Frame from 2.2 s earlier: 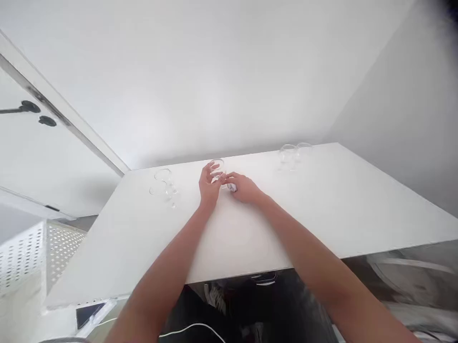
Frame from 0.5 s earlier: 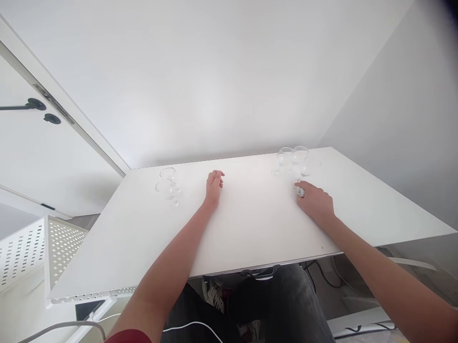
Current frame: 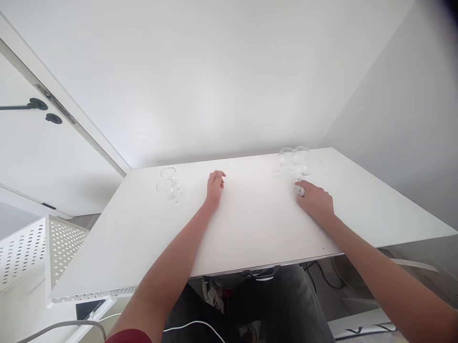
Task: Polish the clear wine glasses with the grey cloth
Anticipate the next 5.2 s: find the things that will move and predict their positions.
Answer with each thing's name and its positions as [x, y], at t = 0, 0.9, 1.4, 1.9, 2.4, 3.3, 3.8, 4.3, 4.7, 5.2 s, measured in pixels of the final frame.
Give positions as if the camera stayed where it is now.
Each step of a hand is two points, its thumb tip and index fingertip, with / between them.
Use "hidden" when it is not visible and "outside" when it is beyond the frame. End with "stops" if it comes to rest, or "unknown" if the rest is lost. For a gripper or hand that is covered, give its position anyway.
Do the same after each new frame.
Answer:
grey cloth: [301, 191] [264, 205] [183, 204] [239, 182] [243, 174] [237, 173] [241, 177] [245, 172] stops
clear wine glass: [167, 191] [167, 191] [167, 191] [215, 169] [218, 173] [226, 174] [231, 177] [237, 173] stops
left hand: [220, 172]/[225, 178] [222, 170]/[215, 187] unknown
right hand: [302, 194]/[296, 184] [265, 203]/[260, 201] [182, 206]/[166, 181] [226, 167]/[228, 170] [250, 159]/[238, 159] [237, 172]/[235, 170] [239, 181]/[233, 176] [241, 173]/[240, 171] stops

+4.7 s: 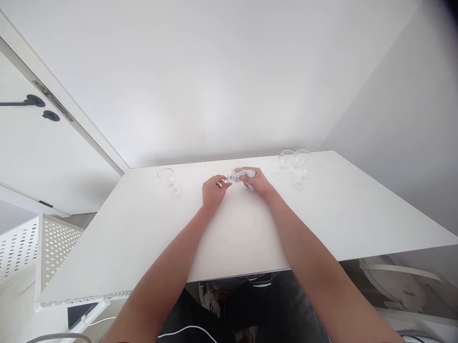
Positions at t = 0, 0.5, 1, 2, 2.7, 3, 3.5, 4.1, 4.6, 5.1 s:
grey cloth: [243, 175] [245, 172] [247, 174] [246, 175] [251, 170] [252, 163] [237, 169] [241, 165] [246, 167] [240, 166]
clear wine glass: [235, 176] [237, 173] [237, 174] [237, 176] [242, 170] [233, 166] [233, 169] [238, 169] stops
left hand: [231, 183]/[229, 181] [227, 179]/[226, 179] [225, 175]/[219, 179] [227, 176]/[219, 181] [234, 184]/[234, 187] [228, 178]/[229, 184] [227, 177]/[228, 184] [230, 179]/[230, 184] stops
right hand: [240, 176]/[237, 173] [241, 176]/[240, 170] [240, 177]/[243, 176] [241, 179]/[238, 176] [245, 168]/[248, 170] [260, 157]/[252, 157] [248, 160]/[237, 165] [254, 158]/[242, 160] [256, 160]/[245, 157] [231, 173]/[228, 174]

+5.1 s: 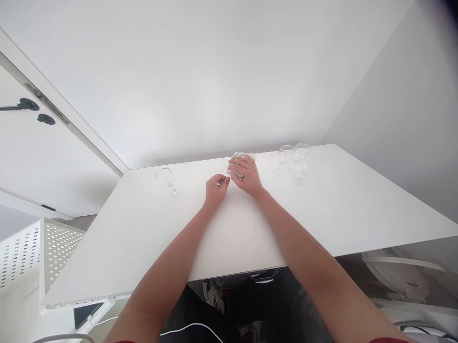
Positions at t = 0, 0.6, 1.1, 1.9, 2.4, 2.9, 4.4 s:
grey cloth: [239, 164] [226, 168] [228, 172] [229, 180] [228, 178] [232, 177] [237, 173]
clear wine glass: [235, 169] [225, 167] [222, 167] [217, 170] stops
left hand: [229, 178]/[228, 184] [224, 174]/[225, 180] [228, 179]/[224, 182] [219, 171]/[216, 165] [220, 171]/[217, 165] [221, 172]/[217, 166] [227, 176]/[217, 164]
right hand: [230, 171]/[227, 172] [232, 165]/[227, 169] [228, 170]/[226, 169] [223, 180]/[223, 177] [222, 180]/[225, 176] [229, 170]/[229, 176] [230, 173]/[233, 174]

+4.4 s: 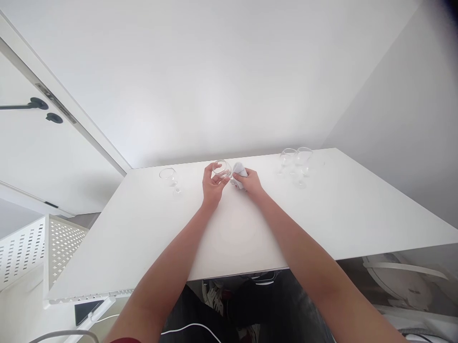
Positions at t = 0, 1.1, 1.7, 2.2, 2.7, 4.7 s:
grey cloth: [239, 174] [231, 186] [227, 191] [274, 205] [289, 201] [212, 177]
clear wine glass: [222, 172] [217, 170] [221, 172] [280, 169] [286, 167] [285, 169]
clear wine glass: [170, 178] [170, 178] [170, 178] [170, 178] [170, 178] [197, 164]
left hand: [230, 177]/[220, 165] [224, 174]/[214, 161] [227, 175]/[217, 162] [224, 173]/[225, 170] [223, 173]/[228, 178] [212, 171]/[219, 178]
right hand: [232, 174]/[235, 175] [232, 190]/[222, 183] [229, 196]/[217, 188] [276, 211]/[265, 188] [291, 206]/[281, 185] [203, 165]/[207, 168]

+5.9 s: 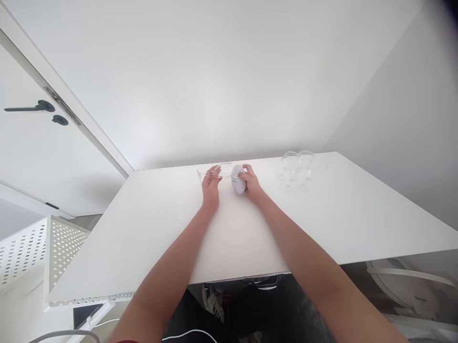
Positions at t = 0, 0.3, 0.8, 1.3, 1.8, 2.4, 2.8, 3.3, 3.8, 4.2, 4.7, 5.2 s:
grey cloth: [238, 179] [232, 174] [232, 174] [229, 176] [233, 175] [233, 176] [231, 177] [231, 179] [242, 173] [249, 176] [248, 165] [232, 173]
clear wine glass: [220, 172] [220, 172] [220, 173] [217, 173] [223, 172] [223, 173] [221, 173] [222, 174] [234, 171] [239, 178] [233, 172] [218, 173]
left hand: [216, 171]/[221, 170] [215, 171]/[217, 167] [216, 171]/[221, 169] [212, 171]/[216, 168] [219, 172]/[221, 166] [222, 173]/[223, 166] [220, 173]/[221, 169] [219, 171]/[222, 170] [229, 178]/[226, 168] [229, 174]/[242, 186] [232, 177]/[240, 177] [229, 175]/[225, 173]
right hand: [238, 173]/[241, 169] [235, 174]/[232, 171] [232, 175]/[234, 173] [231, 177]/[225, 173] [229, 182]/[230, 178] [231, 178]/[231, 178] [229, 182]/[225, 172] [226, 184]/[223, 175] [241, 172]/[241, 169] [249, 176]/[247, 175] [255, 161]/[249, 162] [234, 184]/[241, 180]

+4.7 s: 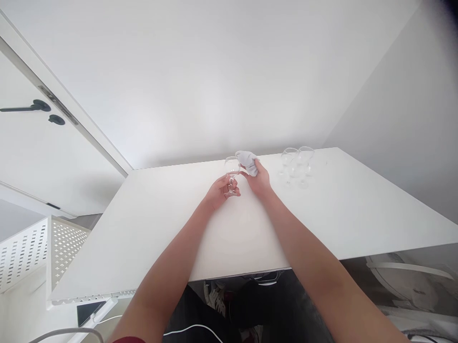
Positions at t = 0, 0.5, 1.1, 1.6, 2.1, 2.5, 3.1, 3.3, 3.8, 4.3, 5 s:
grey cloth: [248, 163] [231, 171] [236, 176] [233, 181] [238, 177] [238, 178] [248, 171] [247, 179] [245, 173] [239, 172] [238, 173]
clear wine glass: [232, 170] [217, 171] [218, 172] [211, 171] [220, 173] [220, 173] [209, 172] [219, 171] [234, 172] stops
left hand: [231, 175]/[239, 175] [228, 173]/[224, 171] [230, 174]/[227, 174] [225, 174]/[217, 171] [231, 174]/[227, 173] [232, 176]/[225, 174] [217, 170]/[217, 172] [222, 173]/[224, 171] [235, 178]/[236, 177] [236, 189]/[232, 191] [236, 187]/[228, 193]
right hand: [254, 159]/[248, 159] [233, 181]/[241, 178] [236, 174]/[235, 170] [235, 179]/[232, 175] [241, 164]/[239, 169] [241, 166]/[240, 167] [254, 161]/[255, 165] [250, 166]/[253, 167] [245, 166]/[243, 166] [239, 173]/[239, 169] [237, 168]/[241, 170]

